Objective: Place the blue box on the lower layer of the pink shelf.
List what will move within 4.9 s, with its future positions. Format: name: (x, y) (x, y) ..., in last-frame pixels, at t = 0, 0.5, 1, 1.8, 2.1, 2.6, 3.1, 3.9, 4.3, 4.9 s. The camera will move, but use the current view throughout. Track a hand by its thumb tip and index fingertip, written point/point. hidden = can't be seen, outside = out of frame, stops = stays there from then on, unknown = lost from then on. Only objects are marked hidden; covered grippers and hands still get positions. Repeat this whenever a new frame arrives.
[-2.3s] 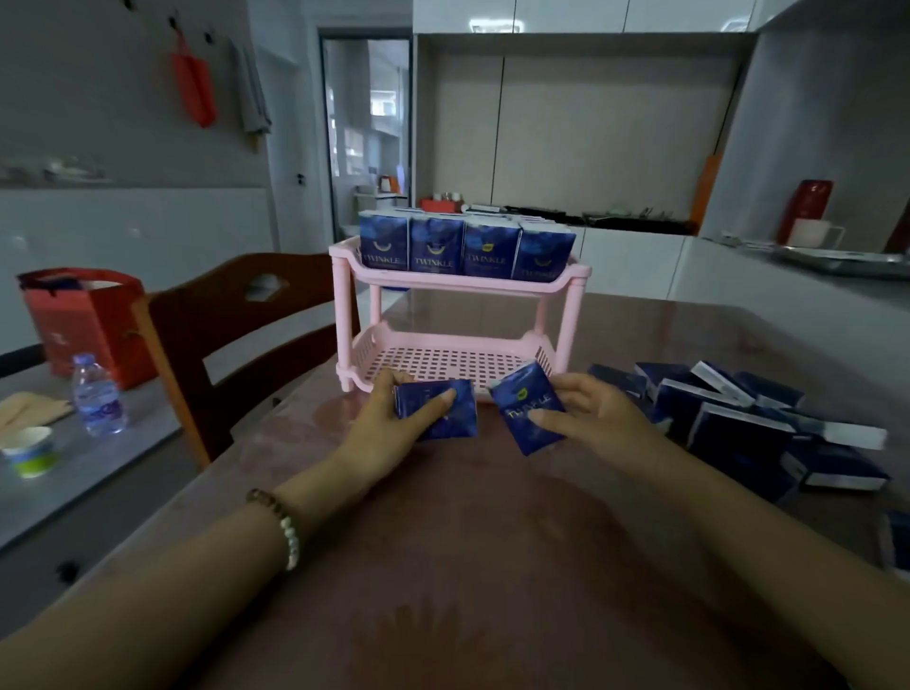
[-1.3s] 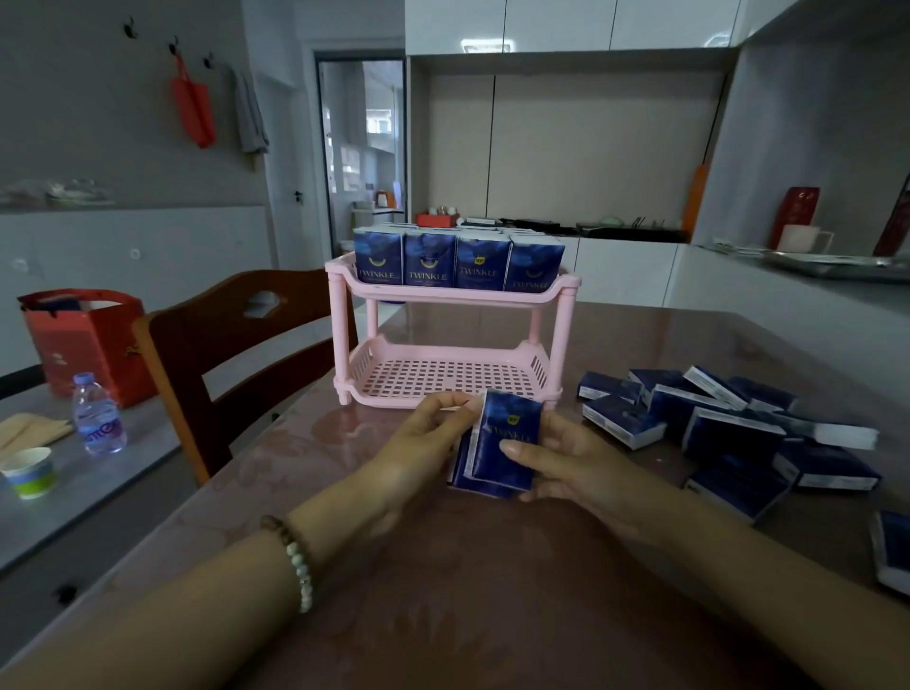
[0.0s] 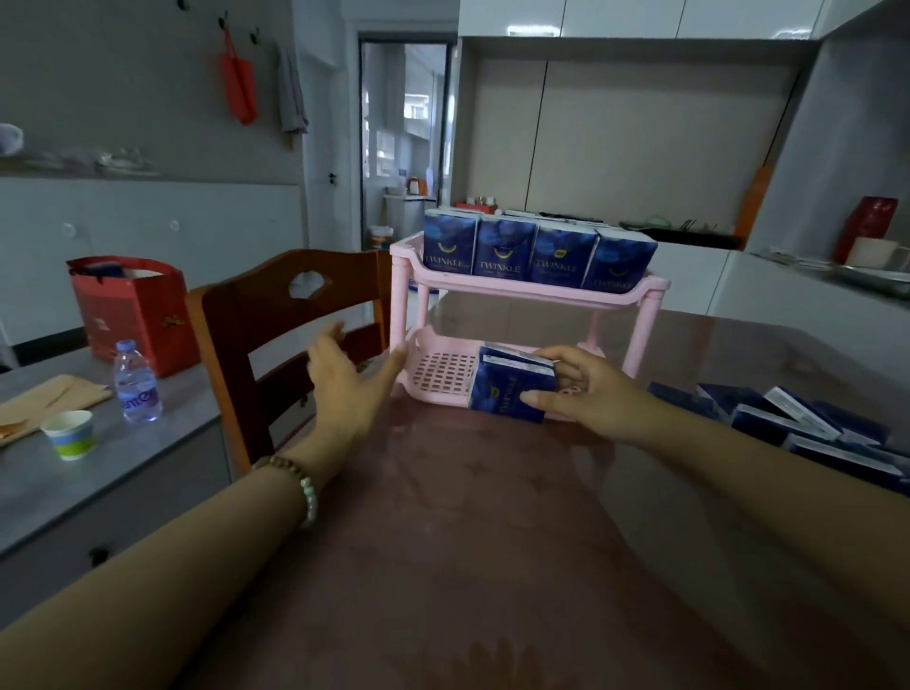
blue Twinkle tissue pack: (518, 364) (457, 334) stops
blue Twinkle tissue pack: (510, 387) (454, 350) (447, 350) stops
blue Twinkle tissue pack: (740, 450) (740, 450) (740, 450) (740, 450) (740, 450) (740, 450) (740, 450) (747, 460) (762, 481) (692, 424)
blue Twinkle tissue pack: (894, 537) (894, 537) (894, 537) (894, 537) (894, 537) (894, 537) (894, 537) (880, 544) outside (747, 419)
left hand: (402, 347)/(346, 324) (420, 368)/(403, 343) (418, 369)/(403, 347) (420, 368)/(406, 349) (421, 369)/(406, 346) (420, 396)/(390, 363) (623, 457)/(578, 411) (734, 441)/(694, 426) (758, 485)/(725, 452) (681, 370)/(707, 399)
right hand: (521, 397)/(520, 359) (465, 356)/(469, 334) (454, 355)/(451, 326) (448, 355)/(460, 323) (450, 354)/(464, 316) (535, 410)/(530, 347) (799, 486)/(761, 403) (843, 540)/(847, 505) (885, 532)/(878, 478) (740, 413)/(726, 396)

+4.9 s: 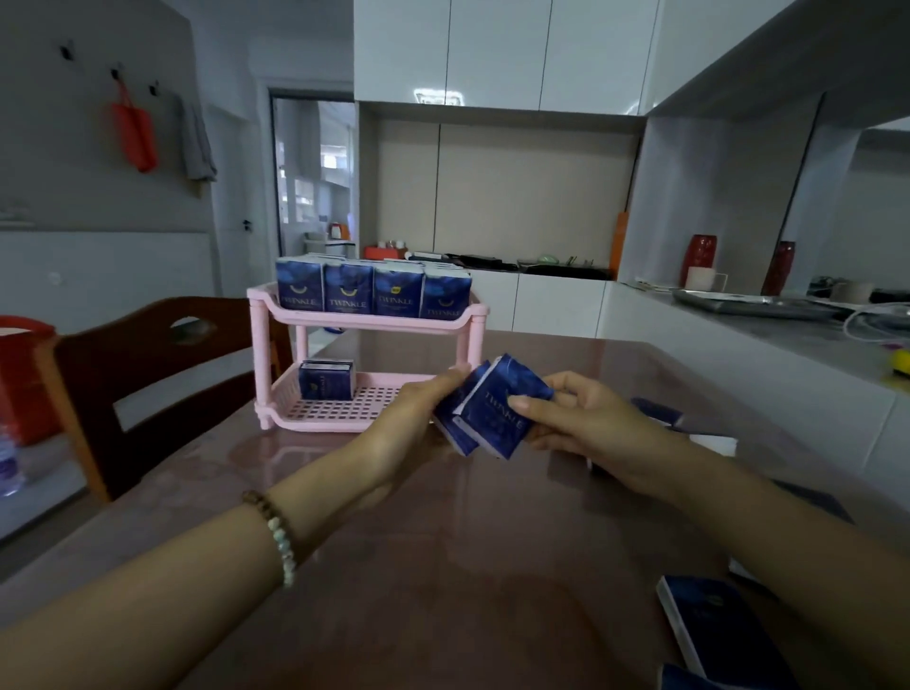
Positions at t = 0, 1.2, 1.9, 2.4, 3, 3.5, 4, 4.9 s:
blue Twinkle tissue pack: (458, 413) (378, 435) (338, 370) (328, 375) stops
blue Twinkle tissue pack: (502, 405) (382, 463) (340, 389) (330, 395) (324, 398) (318, 387) stops
blue Twinkle tissue pack: (692, 680) (692, 680) (692, 680) (692, 680) (692, 680) (692, 680) (692, 680) (580, 581)
blue Twinkle tissue pack: (718, 629) (718, 629) (718, 629) (718, 629) (718, 629) (718, 629) (718, 629) (686, 577)
left hand: (470, 375)/(493, 396) (347, 450)/(348, 418) (280, 411)/(269, 377) (285, 417)/(272, 386) (283, 417)/(262, 387) (337, 461)/(320, 450) (674, 633)/(611, 535) (600, 639)/(605, 555)
right hand: (510, 403)/(516, 393) (385, 473)/(383, 437) (336, 392)/(347, 369) (327, 401)/(349, 369) (329, 394)/(351, 364) (450, 491)/(431, 429) (731, 625)/(672, 532) (700, 622)/(686, 536)

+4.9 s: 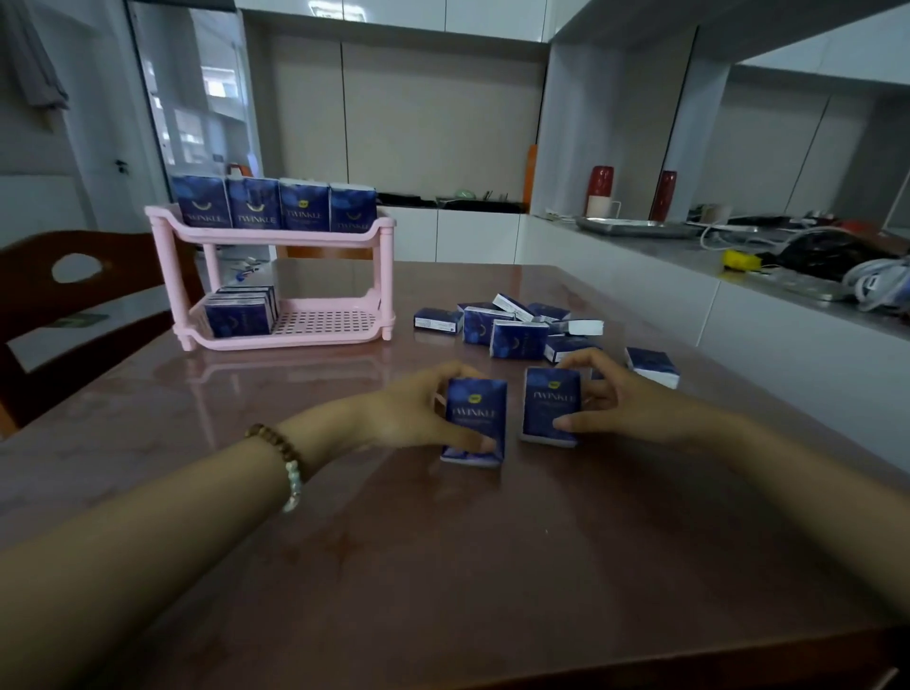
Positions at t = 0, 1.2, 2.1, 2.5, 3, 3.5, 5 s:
blue Twinkle tissue pack: (475, 420) (320, 311) (245, 316) (238, 323) stops
blue Twinkle tissue pack: (550, 405) (295, 301) (248, 295) (239, 304) stops
left hand: (485, 445)/(491, 395) (315, 298)/(313, 290) (178, 302)/(186, 295) (186, 303)/(185, 296) (190, 305)/(187, 297) (192, 308)/(187, 299) (521, 333)/(490, 307)
right hand: (555, 427)/(551, 378) (332, 314)/(329, 312) (251, 314)/(259, 290) (245, 327)/(260, 297) (249, 334)/(262, 298) (245, 329)/(263, 314) (589, 357)/(583, 337)

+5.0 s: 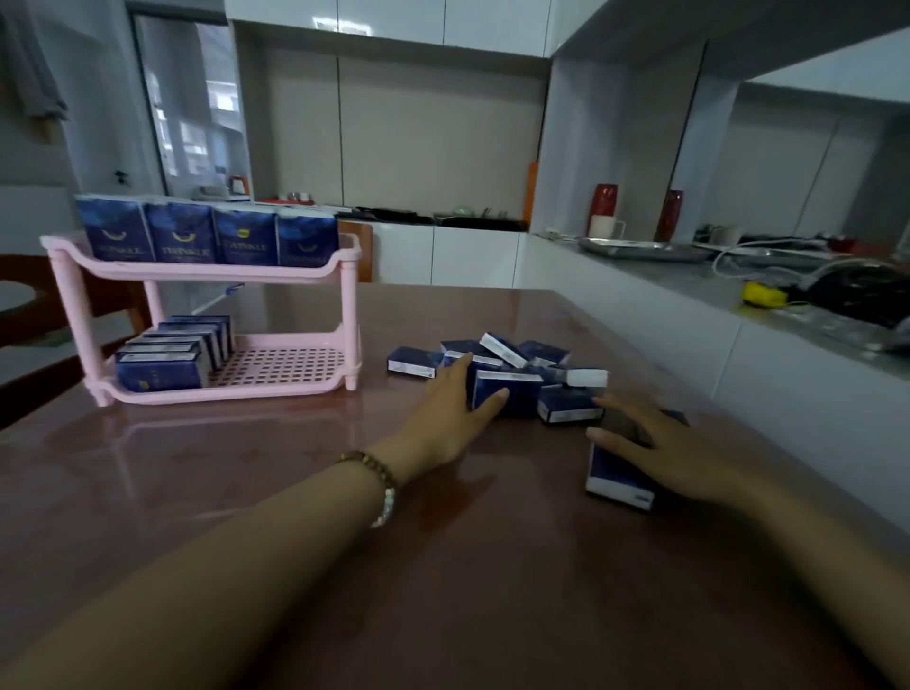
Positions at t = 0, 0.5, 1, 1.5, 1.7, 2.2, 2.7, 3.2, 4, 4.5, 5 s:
blue Twinkle tissue pack: (506, 394) (523, 415) (478, 407) (372, 405) (308, 408) (277, 361) (284, 344) (276, 345) (260, 343) (247, 339) (247, 339)
blue Twinkle tissue pack: (621, 471) (620, 466) (547, 430) (373, 370) (299, 385) (251, 331) (270, 322) (263, 322) (254, 322) stops
left hand: (507, 391)/(472, 353) (519, 421)/(515, 421) (473, 401)/(485, 404) (333, 396)/(349, 388) (251, 401)/(257, 388) (161, 365)/(157, 320) (154, 387)/(173, 343) (163, 387)/(176, 339) (163, 389)/(179, 343) (256, 405)/(274, 371) (451, 377)/(446, 334)
right hand: (590, 429)/(583, 394) (614, 481)/(609, 443) (552, 446)/(542, 398) (349, 405)/(359, 355) (266, 409)/(268, 373) (238, 361)/(248, 336) (260, 343)/(275, 317) (259, 342)/(264, 315) (243, 342)/(254, 305) (341, 390)/(329, 343) (527, 397)/(522, 360)

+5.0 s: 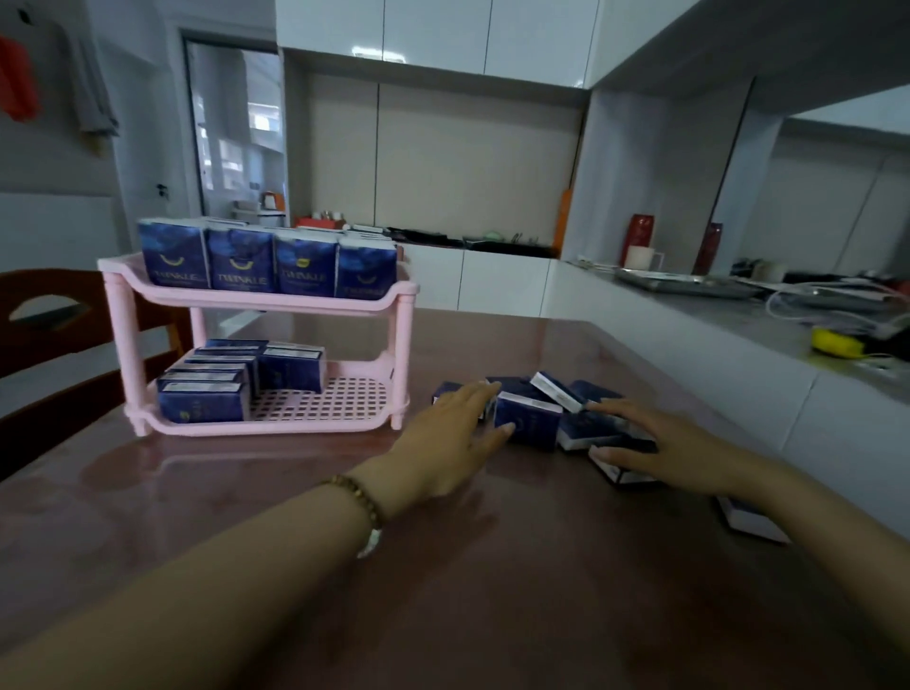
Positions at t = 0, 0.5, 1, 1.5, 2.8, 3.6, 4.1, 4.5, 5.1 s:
blue Twinkle tissue pack: (528, 420) (514, 434) (428, 460) (369, 450) (301, 398) (290, 383) (281, 377) stops
blue Twinkle tissue pack: (587, 430) (587, 430) (542, 460) (433, 442) (300, 368) (285, 359) stops
left hand: (512, 425)/(504, 376) (517, 421)/(504, 414) (420, 458)/(415, 438) (344, 454)/(357, 435) (215, 411)/(218, 362) (227, 412)/(218, 361) (221, 414)/(225, 365) (297, 453)/(312, 392) (577, 463)/(555, 427)
right hand: (594, 452)/(584, 408) (585, 464)/(570, 426) (520, 454)/(544, 437) (435, 449)/(437, 412) (308, 404)/(315, 366) (293, 393)/(319, 343) (289, 391)/(322, 342) (385, 460)/(376, 381) (698, 487)/(681, 439)

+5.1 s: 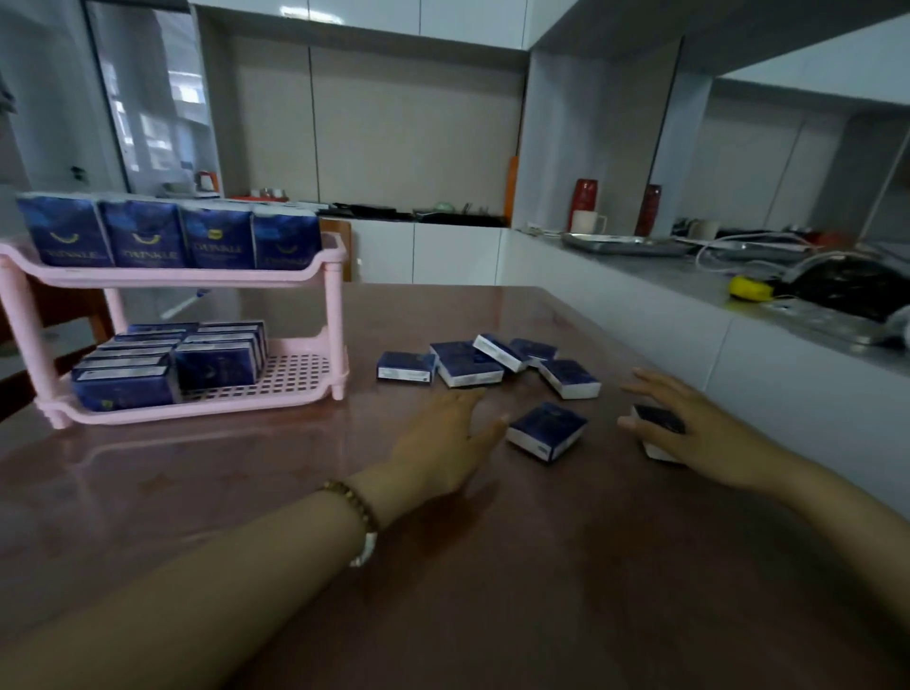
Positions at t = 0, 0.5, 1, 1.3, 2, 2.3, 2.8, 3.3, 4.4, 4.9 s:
blue Twinkle tissue pack: (546, 431) (569, 428) (478, 417) (349, 418) (151, 392) (223, 364) (213, 348) (214, 357) stops
blue Twinkle tissue pack: (660, 431) (654, 435) (605, 423) (466, 375) (189, 415) (195, 386) (214, 376) stops
left hand: (508, 413)/(491, 383) (573, 439)/(553, 405) (473, 419)/(461, 400) (347, 394)/(357, 384) (167, 390)/(203, 389) (136, 363)/(157, 344) (105, 408)/(132, 360) (109, 408)/(132, 359) (434, 378)/(428, 328) (459, 336)/(436, 339)
right hand: (617, 424)/(606, 384) (642, 444)/(642, 398) (593, 408)/(616, 380) (476, 358)/(465, 341) (204, 412)/(228, 385) (210, 389)/(223, 355) (222, 371)/(222, 334) (224, 383)/(243, 356) (499, 382)/(505, 337) (514, 338)/(515, 333)

